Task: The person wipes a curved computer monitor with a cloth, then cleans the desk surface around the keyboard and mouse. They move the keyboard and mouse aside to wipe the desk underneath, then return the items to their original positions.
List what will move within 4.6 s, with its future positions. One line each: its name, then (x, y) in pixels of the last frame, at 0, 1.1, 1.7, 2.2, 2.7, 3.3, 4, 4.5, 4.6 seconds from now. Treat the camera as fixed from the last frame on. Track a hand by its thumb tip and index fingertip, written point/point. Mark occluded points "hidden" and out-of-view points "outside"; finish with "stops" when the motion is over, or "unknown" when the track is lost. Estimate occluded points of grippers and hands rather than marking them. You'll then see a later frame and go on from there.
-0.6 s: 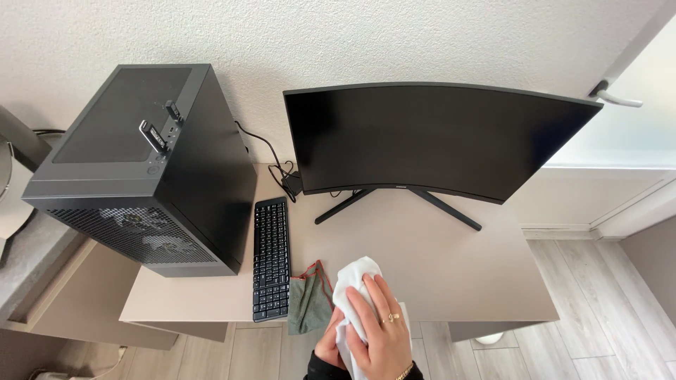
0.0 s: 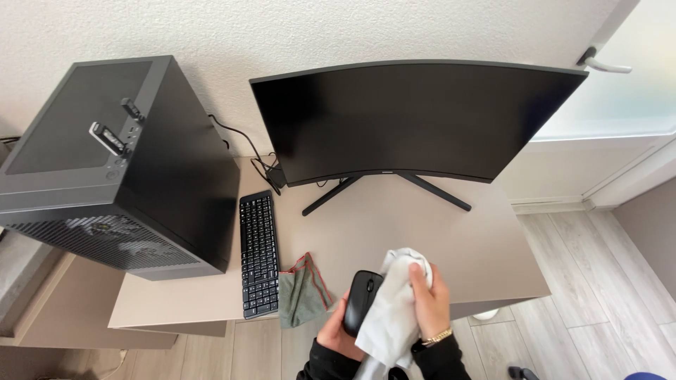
white cloth: (393, 308) (463, 322) (473, 313) (448, 322) (352, 331) (335, 328) (358, 290) (310, 305) (315, 302)
black computer mouse: (361, 301) (470, 262) (470, 253) stops
black keyboard: (259, 253) (259, 253) (259, 253) (259, 253) (259, 253) (261, 250) (260, 241) (272, 239) (276, 240)
left hand: (343, 299)/(362, 281) (442, 275)/(444, 267) unknown
right hand: (414, 267)/(411, 266) (457, 276)/(477, 274) (454, 271)/(479, 267) (442, 272)/(455, 279) (340, 288)/(345, 293) (309, 287)/(316, 275) (350, 257)/(359, 257) (309, 271)/(318, 265) (315, 272)/(323, 263)

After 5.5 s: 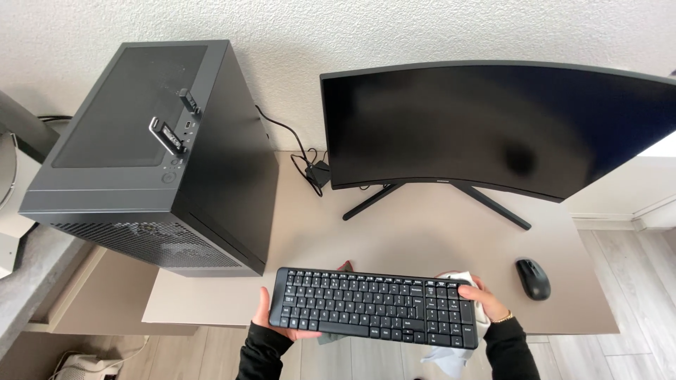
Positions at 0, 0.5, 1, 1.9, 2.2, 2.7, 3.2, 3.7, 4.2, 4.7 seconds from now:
white cloth: (456, 343) (514, 320) (533, 319) (425, 327) (393, 348) (471, 345) (453, 339) (447, 345) (446, 343) (387, 326)
black keyboard: (374, 307) (393, 298) (420, 305) (454, 276) (431, 279) (416, 281) (398, 277) (394, 280) (392, 277) (395, 273)
left hand: (262, 289)/(309, 289) (298, 303)/(333, 294) (323, 308)/(355, 299) (333, 348)/(367, 334) (332, 292)/(362, 282) (336, 271)/(362, 277) (323, 270)/(338, 292) (324, 273)/(318, 280) (322, 279)/(314, 282) (397, 340)/(370, 318)
right hand: (458, 289)/(438, 281) (525, 295)/(531, 286) (468, 286)/(500, 257) (362, 335)/(362, 306) (394, 375)/(382, 357) (485, 301)/(492, 293) (463, 291)/(472, 286) (455, 295)/(465, 286) (455, 295)/(470, 292) (395, 294)/(394, 301)

